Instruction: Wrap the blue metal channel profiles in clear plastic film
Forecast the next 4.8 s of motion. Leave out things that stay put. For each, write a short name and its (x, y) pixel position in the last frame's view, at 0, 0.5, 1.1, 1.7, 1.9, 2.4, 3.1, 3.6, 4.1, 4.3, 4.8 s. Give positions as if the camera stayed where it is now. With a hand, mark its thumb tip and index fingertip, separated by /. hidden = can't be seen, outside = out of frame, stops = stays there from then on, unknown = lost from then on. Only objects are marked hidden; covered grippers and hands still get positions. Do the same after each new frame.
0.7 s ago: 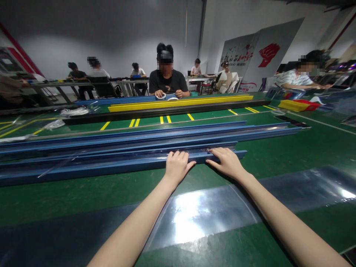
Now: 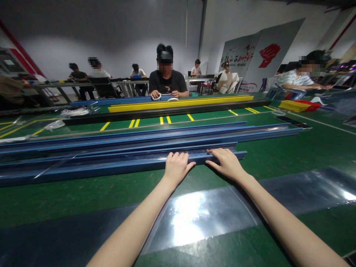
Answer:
long blue metal channel profile: (99, 165) (99, 165) (99, 165) (100, 165) (100, 165) (97, 165) (117, 163) (120, 163) (120, 163) (120, 163) (133, 163)
right hand: (207, 161)/(207, 154) (207, 162)/(207, 154) (207, 161)/(207, 154) (205, 161)/(204, 156) (203, 160)/(203, 159) (206, 158)/(206, 160) (228, 156)/(227, 156) (226, 157)/(226, 157) (205, 159)/(208, 160) (206, 159)/(209, 160) (219, 157)/(222, 158)

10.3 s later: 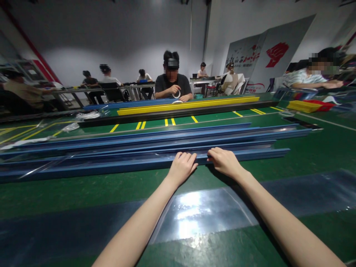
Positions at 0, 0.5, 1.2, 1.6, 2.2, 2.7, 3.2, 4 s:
long blue metal channel profile: (140, 162) (155, 161) (157, 162) (162, 161) (168, 162) stops
left hand: (197, 164)/(195, 156) (196, 164)/(189, 158) (197, 164)/(190, 159) (197, 165)/(195, 153) (196, 165)/(190, 160) stops
right hand: (210, 158)/(210, 160) (227, 157)/(227, 157) (207, 159)/(210, 159) (214, 157)/(217, 158) (215, 161)/(216, 157) (210, 162)/(207, 156) stops

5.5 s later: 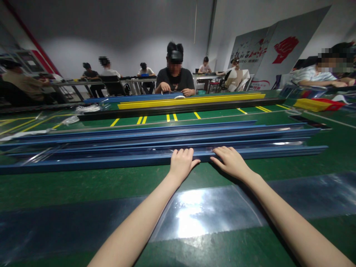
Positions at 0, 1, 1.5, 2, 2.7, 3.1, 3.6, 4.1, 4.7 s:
long blue metal channel profile: (170, 158) (172, 157) (173, 157) (174, 157) (180, 157) (179, 156) (180, 156) (186, 156) (189, 157)
left hand: (199, 162)/(191, 155) (199, 161)/(192, 154) (198, 164)/(193, 156) (179, 159)/(173, 150) (177, 159)/(168, 155) (176, 159)/(168, 155) (177, 159)/(168, 155) (177, 160)/(170, 152) (178, 161)/(170, 157)
right hand: (212, 158)/(211, 154) (212, 157)/(214, 157) (212, 157)/(214, 157) (212, 157)/(215, 157) (212, 157)/(213, 156) (191, 158)/(194, 157) (192, 158)/(196, 158) (198, 156)/(202, 158) (202, 158)/(205, 158)

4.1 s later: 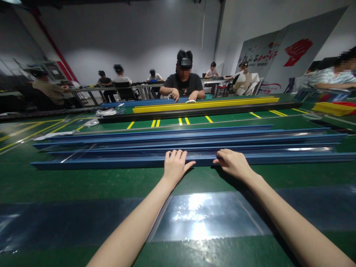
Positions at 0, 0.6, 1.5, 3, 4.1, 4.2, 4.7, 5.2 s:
left hand: (194, 162)/(187, 154) (195, 164)/(187, 160) stops

